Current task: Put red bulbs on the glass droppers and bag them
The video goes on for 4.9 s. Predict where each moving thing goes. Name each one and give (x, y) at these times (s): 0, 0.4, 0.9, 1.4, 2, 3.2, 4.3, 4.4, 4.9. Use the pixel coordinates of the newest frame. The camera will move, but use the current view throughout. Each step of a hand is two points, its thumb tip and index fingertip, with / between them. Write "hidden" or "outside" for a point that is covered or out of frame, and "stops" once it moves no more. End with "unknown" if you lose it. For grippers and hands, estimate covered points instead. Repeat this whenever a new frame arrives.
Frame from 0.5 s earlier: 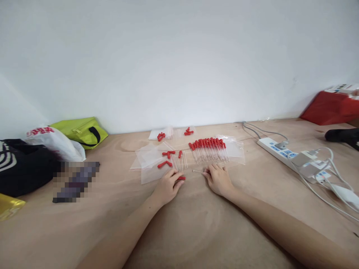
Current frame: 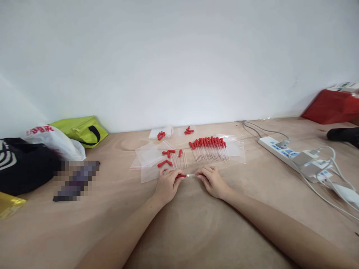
red rubber bulb: (181, 176) (183, 179) (184, 181) (184, 184) (189, 152) (184, 147) stops
red rubber bulb: (161, 164) (161, 164) (161, 164) (161, 164) hidden (172, 167) (185, 182) stops
clear glass dropper tube: (193, 176) (193, 178) (192, 179) (193, 184) (195, 159) (189, 156) stops
clear glass dropper tube: hidden hidden hidden hidden hidden (191, 159) (194, 178) (194, 179) (192, 181)
left hand: (182, 177)/(183, 176) (185, 179)/(186, 180) (186, 181)/(186, 183) (187, 185)/(188, 186) (170, 169)/(168, 162) (171, 169)/(175, 166) (187, 182)/(189, 184) stops
right hand: (200, 175)/(196, 177) (198, 177)/(194, 179) (197, 179)/(195, 181) (194, 180)/(193, 186) (194, 159)/(193, 157) (191, 157)/(192, 159) (198, 177)/(197, 181) (198, 177)/(197, 180) (194, 180)/(193, 183)

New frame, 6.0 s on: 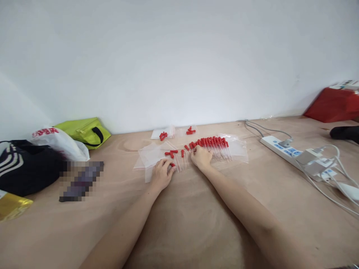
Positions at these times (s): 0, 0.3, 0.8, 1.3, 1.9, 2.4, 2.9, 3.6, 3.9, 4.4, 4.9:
red rubber bulb: (172, 164) (170, 165) (171, 162) (185, 174) (187, 178) (189, 182) (184, 175) (191, 148) hidden hidden hidden
red rubber bulb: (183, 153) (183, 153) (183, 153) (183, 153) (183, 153) (183, 153) (183, 153) (183, 153) (183, 153) (183, 150) (188, 179)
clear glass dropper tube: hidden hidden (194, 157) (195, 173) (195, 178) (197, 180) (192, 176) (195, 156) hidden hidden hidden
clear glass dropper tube: hidden hidden hidden hidden hidden hidden hidden hidden (186, 162) (197, 170) (200, 172)
left hand: (174, 167)/(174, 165) (172, 167)/(172, 167) (169, 166)/(173, 161) (187, 175)/(187, 175) (189, 179)/(191, 181) (192, 183)/(192, 185) (186, 175)/(188, 176) (173, 168)/(172, 167) (176, 157)/(176, 154) (180, 150)/(183, 151) (188, 181)/(191, 178)
right hand: (194, 152)/(194, 152) (189, 154)/(191, 157) (197, 160)/(198, 160) (202, 176)/(196, 175) (200, 177)/(196, 178) (200, 180)/(197, 183) (195, 180)/(192, 180) (193, 153)/(194, 154) (186, 161)/(191, 164) (201, 172)/(204, 174) (204, 172)/(204, 174)

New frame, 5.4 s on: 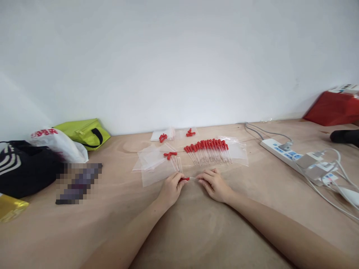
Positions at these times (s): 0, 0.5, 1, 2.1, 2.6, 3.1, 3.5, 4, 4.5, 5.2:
red rubber bulb: (185, 179) (188, 186) (187, 186) (198, 151) (189, 150) hidden hidden hidden hidden hidden
red rubber bulb: (169, 157) (169, 157) (169, 157) (169, 157) (169, 157) (169, 157) (176, 160) (185, 180) (186, 182) (187, 184)
clear glass dropper tube: (196, 178) (195, 185) (195, 185) (204, 158) (193, 157) hidden hidden hidden hidden hidden
clear glass dropper tube: hidden hidden hidden hidden hidden (185, 161) (201, 163) (195, 179) (194, 181) (194, 182)
left hand: (186, 180)/(186, 183) (190, 186)/(190, 190) (190, 187)/(190, 189) (177, 174)/(174, 165) (178, 175)/(179, 170) (171, 159)/(167, 158) (177, 163)/(175, 163) (185, 181)/(187, 179) (187, 183)/(188, 182) (188, 184)/(188, 186)
right hand: (201, 181)/(196, 181) (200, 183)/(194, 185) (200, 184)/(197, 188) (203, 155)/(201, 152) (190, 155)/(192, 157) (187, 161)/(190, 165) (201, 162)/(200, 164) (200, 181)/(196, 181) (199, 181)/(195, 183) (199, 181)/(194, 183)

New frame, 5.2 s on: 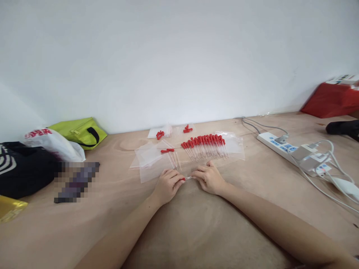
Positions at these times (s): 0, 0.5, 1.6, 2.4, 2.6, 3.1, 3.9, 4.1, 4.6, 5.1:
red rubber bulb: (183, 179) (182, 181) (181, 182) (179, 178) (183, 154) (189, 146) hidden hidden hidden hidden
red rubber bulb: (171, 150) (171, 150) (171, 150) (171, 150) (171, 150) (171, 150) (171, 150) (171, 150) (172, 150) (180, 172)
clear glass dropper tube: (191, 178) (190, 179) (191, 181) (189, 177) (191, 160) (193, 154) hidden hidden hidden hidden
clear glass dropper tube: hidden hidden hidden hidden hidden hidden (178, 161) (184, 159) (199, 166) (197, 167)
left hand: (184, 180)/(184, 181) (185, 181)/(185, 183) (186, 183)/(184, 183) (183, 180)/(183, 177) (178, 171)/(171, 159) (175, 174)/(173, 167) (175, 173)/(174, 170) (170, 165)/(172, 164) (172, 151)/(175, 151) (181, 174)/(179, 173)
right hand: (195, 176)/(191, 178) (192, 179)/(190, 182) (192, 179)/(191, 183) (193, 180)/(189, 180) (193, 163)/(190, 161) (190, 150)/(193, 149) (180, 159)/(183, 159) (186, 160)/(189, 162) (202, 168)/(205, 170) (200, 169)/(197, 169)

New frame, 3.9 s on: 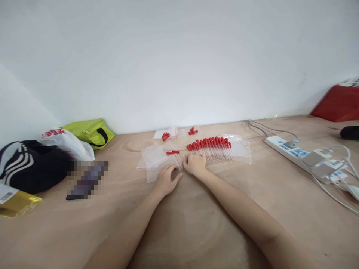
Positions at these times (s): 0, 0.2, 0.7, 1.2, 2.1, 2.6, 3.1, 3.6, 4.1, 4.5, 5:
red rubber bulb: (177, 152) (177, 152) (178, 151) (186, 173) (189, 178) (190, 182) (189, 183) (193, 151) (190, 147) hidden hidden
clear glass dropper tube: (183, 162) (189, 160) (205, 168) (202, 169) (199, 177) (199, 180) (198, 181) (200, 158) (194, 155) hidden hidden
clear glass dropper tube: hidden hidden hidden (179, 160) (179, 160) (179, 160) (179, 160) (179, 160) (179, 160) (182, 160) (203, 168)
left hand: (181, 174)/(179, 171) (176, 166)/(177, 165) (177, 152)/(180, 152) (187, 175)/(185, 175) (190, 179)/(194, 180) (192, 183)/(194, 183) (193, 183)/(194, 184) (179, 169)/(174, 159) (180, 171)/(178, 165) (179, 170)/(177, 165) (173, 161)/(174, 157)
right hand: (185, 160)/(189, 160) (191, 162)/(195, 163) (208, 170)/(211, 173) (207, 171)/(202, 171) (203, 177)/(197, 179) (202, 178)/(199, 182) (198, 179)/(195, 183) (203, 160)/(200, 159) (194, 152)/(194, 152) (182, 158)/(186, 158) (206, 168)/(207, 172)

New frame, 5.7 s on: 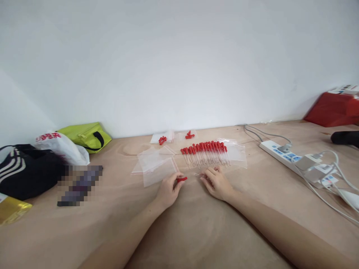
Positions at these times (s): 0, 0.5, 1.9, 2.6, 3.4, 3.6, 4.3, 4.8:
red rubber bulb: (182, 179) (185, 182) (184, 185) (184, 184) (188, 151) (186, 151) hidden hidden
clear glass dropper tube: (199, 176) (196, 182) (194, 184) (194, 183) (191, 158) (191, 160) hidden hidden
clear zip bag: (159, 173) (159, 173) (159, 173) (159, 173) (159, 173) (161, 173) (178, 186) (179, 184)
left hand: (182, 180)/(184, 176) (186, 185)/(190, 185) (186, 187)/(187, 186) (187, 184)/(187, 187) (179, 180)/(175, 170) (180, 183)/(176, 172) (187, 195)/(193, 187) (186, 191)/(186, 175)
right hand: (203, 178)/(201, 178) (200, 183)/(197, 184) (199, 183)/(197, 185) (193, 186)/(192, 183) (190, 155)/(192, 156) (190, 160)/(192, 162) (197, 199)/(194, 190) (200, 213)/(187, 192)

